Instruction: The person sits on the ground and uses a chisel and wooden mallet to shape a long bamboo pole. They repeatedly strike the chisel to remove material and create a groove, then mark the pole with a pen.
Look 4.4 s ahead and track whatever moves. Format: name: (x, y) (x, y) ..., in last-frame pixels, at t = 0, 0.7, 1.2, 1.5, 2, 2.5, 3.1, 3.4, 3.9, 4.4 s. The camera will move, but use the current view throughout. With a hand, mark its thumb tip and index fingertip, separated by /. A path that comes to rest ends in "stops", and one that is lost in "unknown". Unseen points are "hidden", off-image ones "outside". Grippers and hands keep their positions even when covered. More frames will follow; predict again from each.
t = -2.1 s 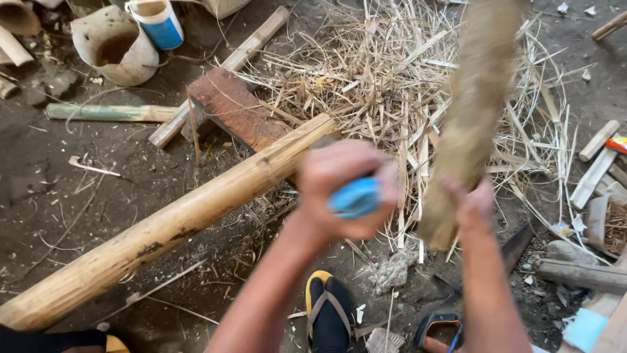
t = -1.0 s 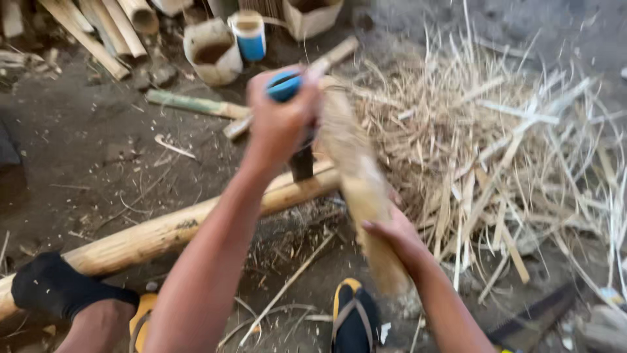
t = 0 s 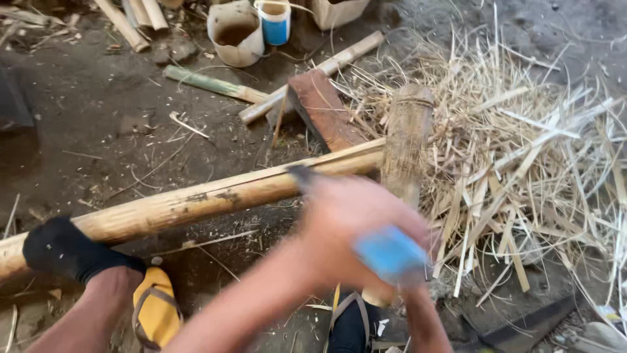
blue-handled knife: (345, 214) (458, 233) (458, 231) (451, 204) (443, 124) (318, 145) (267, 138) (332, 171) (409, 210) (442, 233)
wooden club mallet: (400, 186) (414, 218) (412, 215) (445, 206) (405, 199) (440, 166) (338, 186) (310, 213) (398, 191) (413, 212)
left hand: (395, 263)/(392, 240) (514, 327)/(504, 312) (512, 329)/(507, 309) (495, 255)/(482, 249) (485, 109)/(462, 132) (297, 117)/(300, 122) (256, 114)/(258, 130) (374, 137)/(364, 149) (463, 265)/(451, 254) (490, 329)/(482, 309)
right hand: (378, 244)/(391, 224) (402, 272)/(411, 255) (400, 272)/(407, 255) (431, 256)/(435, 242) (404, 233)/(421, 202) (427, 195)/(441, 179) (349, 214)/(352, 199) (315, 237)/(322, 208) (383, 230)/(384, 214) (399, 265)/(400, 255)

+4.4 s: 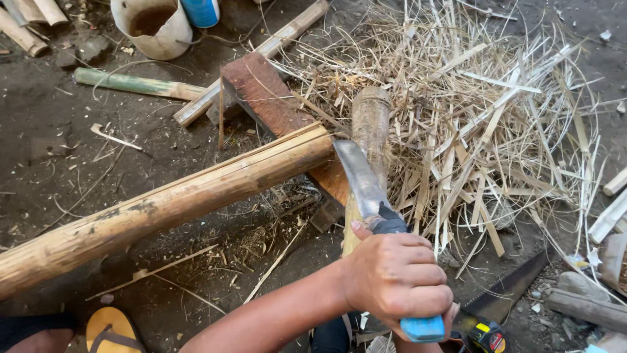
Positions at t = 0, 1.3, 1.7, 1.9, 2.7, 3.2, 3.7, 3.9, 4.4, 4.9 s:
blue-handled knife: (384, 220) (182, 162) (273, 153) (306, 135) (119, 152) (417, 211) (435, 214) (435, 212) (436, 214) (399, 182)
wooden club mallet: (365, 191) (372, 147) (306, 201) (375, 190) (347, 176) (385, 196) (393, 200) (393, 198) (396, 197) (503, 170)
left hand: (438, 314)/(428, 295) (127, 134)/(148, 157) (304, 133)/(303, 141) (333, 111)/(332, 118) (37, 87)/(72, 116) (498, 296)/(460, 285) (513, 303)/(481, 289) (513, 303)/(481, 288) (512, 306)/(485, 291) (429, 199)/(422, 209)
right hand: (357, 249)/(360, 235) (368, 186)/(353, 183) (312, 237)/(316, 209) (374, 229)/(374, 208) (344, 219)/(345, 199) (379, 238)/(377, 225) (392, 237)/(390, 225) (392, 238)/(390, 227) (391, 240)/(390, 227) (477, 214)/(481, 205)

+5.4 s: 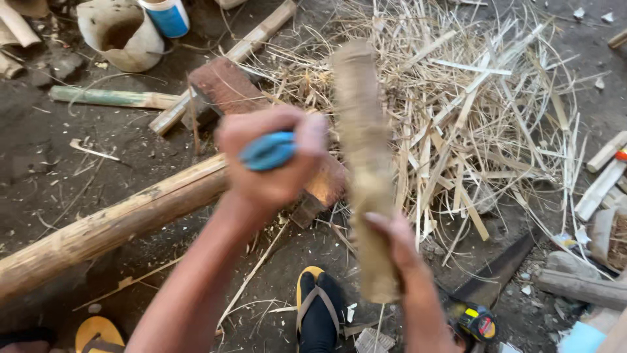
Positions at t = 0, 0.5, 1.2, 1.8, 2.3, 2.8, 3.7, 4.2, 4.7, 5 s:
blue-handled knife: (274, 152) (223, 112) (374, 200) (382, 197) (341, 182) (152, 181) (275, 214) (378, 194) (352, 182) (262, 154)
wooden club mallet: (368, 172) (274, 184) (351, 193) (353, 193) (472, 144) (391, 157) (338, 178) (349, 182) (370, 165) (472, 122)
left hand: (298, 135)/(300, 150) (220, 78)/(220, 103) (463, 286)/(431, 273) (460, 271)/(423, 266) (391, 216)/(382, 223) (93, 194)/(116, 202) (352, 240)/(341, 241) (445, 270)/(419, 260) (406, 238)/(385, 237) (276, 139)/(294, 150)
right hand: (374, 213)/(369, 197) (283, 209)/(286, 189) (347, 225)/(346, 213) (369, 236)/(366, 226) (423, 190)/(422, 180) (383, 210)/(382, 185) (334, 221)/(341, 197) (357, 232)/(364, 218) (400, 219)/(404, 207) (394, 184)/(412, 168)

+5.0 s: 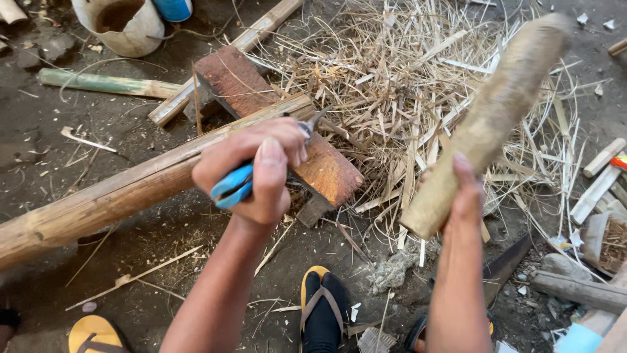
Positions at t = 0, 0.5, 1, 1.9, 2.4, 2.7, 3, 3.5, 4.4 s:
blue-handled knife: (274, 155) (304, 133) (210, 113) (142, 132) (408, 232) (411, 218) (411, 215) (378, 185) (204, 165)
wooden club mallet: (485, 127) (333, 183) (561, 120) (296, 197) (366, 202) (368, 198) (366, 199) (416, 185) (401, 149)
left hand: (291, 140)/(308, 151) (342, 118)/(344, 120) (129, 49)/(142, 72) (95, 63)/(112, 85) (504, 330)/(447, 318) (490, 303)/(447, 297) (489, 300)/(444, 290) (429, 244)/(410, 234) (166, 159)/(182, 170)
right hand: (400, 187)/(418, 171) (331, 222)/(342, 192) (460, 174)/(471, 159) (297, 242)/(303, 214) (367, 242)/(372, 225) (378, 241)/(383, 229) (379, 234)/(384, 226) (426, 217)/(432, 215) (379, 194)/(369, 182)

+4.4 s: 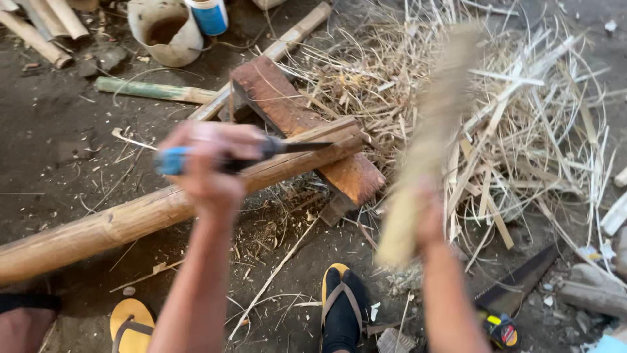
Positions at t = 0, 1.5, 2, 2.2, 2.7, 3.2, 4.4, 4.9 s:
blue-handled knife: (253, 150) (430, 203) (422, 197) (400, 173) (339, 167) (305, 81) (322, 176) (453, 220)
wooden club mallet: (428, 147) (388, 196) (393, 190) (474, 173) (356, 180) (574, 132) (379, 189) (414, 200)
left hand: (221, 143)/(233, 155) (511, 285)/(470, 273) (496, 265)/(457, 260) (440, 217)/(429, 219) (410, 130)/(403, 140) (277, 13)/(275, 28) (338, 130)/(353, 150) (535, 307)/(483, 296)
right hand: (407, 189)/(394, 179) (387, 234)/(391, 224) (401, 234)/(403, 225) (455, 207)/(458, 198) (357, 221)/(358, 192) (507, 182)/(516, 175) (371, 233)/(380, 203) (410, 256)/(417, 235)

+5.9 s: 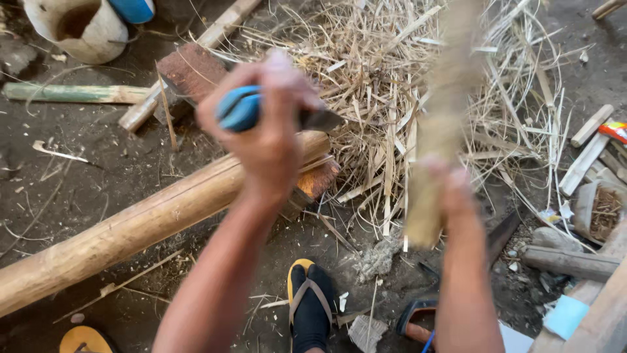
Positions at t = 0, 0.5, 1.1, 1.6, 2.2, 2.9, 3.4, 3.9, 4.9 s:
blue-handled knife: (284, 113) (148, 122) (122, 157) (381, 212) (387, 210) (389, 213) (300, 174) (183, 186) (438, 242)
wooden club mallet: (443, 118) (491, 109) (346, 164) (367, 185) (360, 181) (365, 181) (508, 115) (423, 141) (410, 200)
left hand: (303, 57)/(318, 85) (39, 54)/(58, 80) (37, 115)/(55, 135) (470, 282)/(428, 282) (467, 277)/(427, 278) (468, 283)/(428, 280) (329, 166)/(334, 175) (152, 189)/(179, 197) (475, 338)/(461, 327)
right hand: (403, 182)/(415, 164) (437, 162)/(432, 150) (342, 212)/(351, 184) (364, 234)/(375, 214) (365, 235)/(373, 217) (376, 229)/(382, 212) (416, 190)/(429, 170) (399, 196)/(396, 178) (441, 235)/(434, 226)

